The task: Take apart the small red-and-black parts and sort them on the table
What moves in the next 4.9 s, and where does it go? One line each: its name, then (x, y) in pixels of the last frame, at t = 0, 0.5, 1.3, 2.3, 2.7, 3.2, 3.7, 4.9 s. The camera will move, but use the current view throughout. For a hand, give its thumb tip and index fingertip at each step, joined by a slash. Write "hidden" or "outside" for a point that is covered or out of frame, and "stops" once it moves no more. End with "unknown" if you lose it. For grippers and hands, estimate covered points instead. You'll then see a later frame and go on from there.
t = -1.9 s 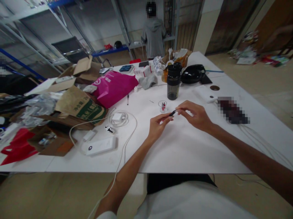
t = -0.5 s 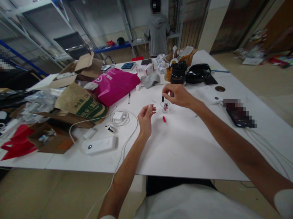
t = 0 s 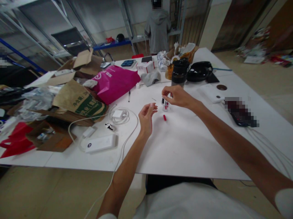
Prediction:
left hand: (153, 103)/(155, 105) (155, 104)/(157, 106) (155, 104)/(157, 107) (156, 104)/(158, 107) (156, 104)/(158, 108) (156, 104)/(158, 108) (166, 109)/(165, 111) (166, 109)/(165, 112)

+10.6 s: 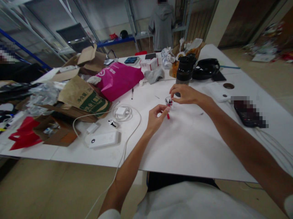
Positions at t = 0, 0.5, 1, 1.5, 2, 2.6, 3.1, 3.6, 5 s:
left hand: (170, 107)/(169, 110) (171, 108)/(169, 110) (169, 106)/(167, 108) (169, 107)/(168, 109) (169, 107)/(168, 109) (170, 107)/(168, 109) (169, 106)/(168, 109) (169, 106)/(168, 108) (171, 101)/(170, 102)
right hand: (173, 99)/(172, 100) (173, 99)/(172, 100) (172, 99)/(171, 99) (166, 101)/(167, 101) (166, 102)/(167, 102) (167, 101)/(168, 100) (168, 101)/(168, 100) (170, 101)/(170, 101) (170, 100)/(172, 101)

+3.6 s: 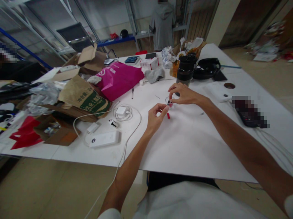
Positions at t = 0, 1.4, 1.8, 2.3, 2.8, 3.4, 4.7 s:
left hand: (170, 106)/(168, 108) (172, 101)/(170, 101) (169, 99)/(168, 99) (164, 99)/(172, 96) (165, 101)/(172, 98) (165, 101)/(169, 101) (166, 100)/(167, 100)

